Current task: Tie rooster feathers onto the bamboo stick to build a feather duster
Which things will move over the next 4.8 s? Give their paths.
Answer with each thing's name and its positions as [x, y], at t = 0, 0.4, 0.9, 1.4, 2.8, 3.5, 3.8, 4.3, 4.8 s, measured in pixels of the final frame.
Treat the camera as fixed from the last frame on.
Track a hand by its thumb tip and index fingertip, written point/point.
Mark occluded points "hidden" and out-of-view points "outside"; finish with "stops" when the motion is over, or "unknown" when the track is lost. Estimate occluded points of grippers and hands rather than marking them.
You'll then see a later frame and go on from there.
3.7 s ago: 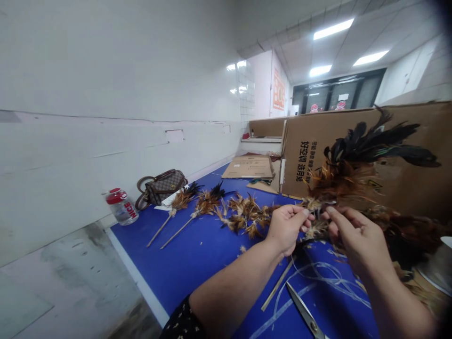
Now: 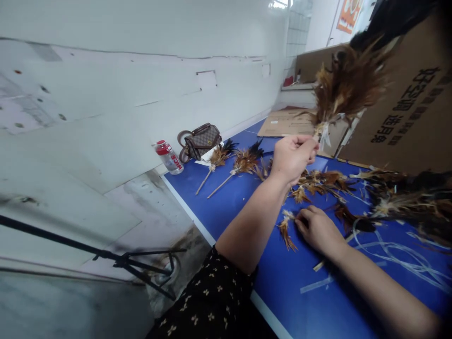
brown and black feather duster on a bamboo stick: [343, 89] [417, 126] outside outside outside [370, 93] [376, 99] outside outside
small brown feather tuft: [298, 219] [363, 194] [424, 190] [430, 188] hidden hidden hidden hidden hidden
small reddish-brown feather tuft: [286, 232] [286, 232] [286, 232] [286, 232] [286, 232] [288, 233] [304, 223] [442, 186] [431, 188]
left hand: [328, 129]/[315, 142] [378, 161]/[351, 172] [401, 196]/[380, 195] [428, 205]/[381, 196] [427, 205]/[391, 207] [352, 141]/[334, 155] [355, 139]/[339, 158] [389, 193]/[399, 198] [388, 198]/[403, 203]
right hand: [298, 218]/[299, 222] [378, 203]/[374, 199] [427, 204]/[413, 199] [430, 201]/[423, 196] unknown

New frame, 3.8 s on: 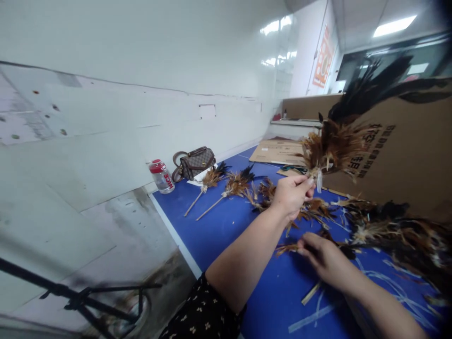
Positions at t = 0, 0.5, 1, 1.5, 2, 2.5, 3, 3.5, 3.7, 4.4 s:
brown and black feather duster on a bamboo stick: [335, 146] [401, 196] [403, 203] [390, 196] [306, 135] [329, 145] [393, 207] [389, 197] [379, 184] [394, 198]
small reddish-brown feather tuft: [290, 249] [388, 215] [383, 217] hidden hidden hidden hidden hidden hidden hidden
left hand: [324, 173]/[315, 188] [356, 220]/[364, 225] [357, 225]/[368, 230] [343, 208]/[350, 216] [291, 166]/[290, 174] [309, 174]/[304, 186] [358, 228]/[346, 228] [368, 229]/[351, 229] [365, 213]/[345, 221] [379, 220]/[359, 232]
right hand: [300, 245]/[301, 253] [373, 216]/[372, 217] [368, 219]/[369, 222] [364, 219]/[364, 221] [331, 231]/[338, 240] unknown

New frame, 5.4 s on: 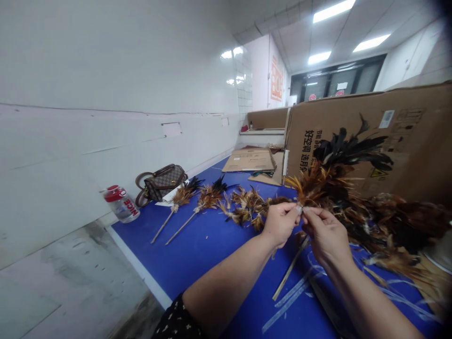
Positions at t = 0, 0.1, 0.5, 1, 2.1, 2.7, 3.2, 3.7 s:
brown and black feather duster on a bamboo stick: [318, 184] [319, 183] [323, 186] [288, 159] [292, 176] [321, 199] stops
right hand: [303, 207]/[305, 211] [304, 207]/[305, 212] [301, 210]/[309, 214] [298, 209]/[299, 210] [294, 217]/[291, 213] [311, 222]/[309, 223] stops

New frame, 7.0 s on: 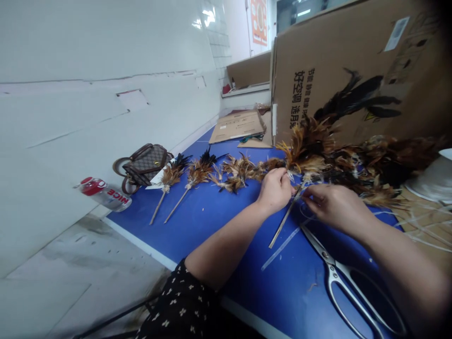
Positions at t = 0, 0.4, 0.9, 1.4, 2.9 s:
brown and black feather duster on a bamboo stick: [309, 141] [319, 149] [299, 139] hidden [330, 161]
white binding string: hidden [371, 221] [312, 209] [371, 223] [390, 222]

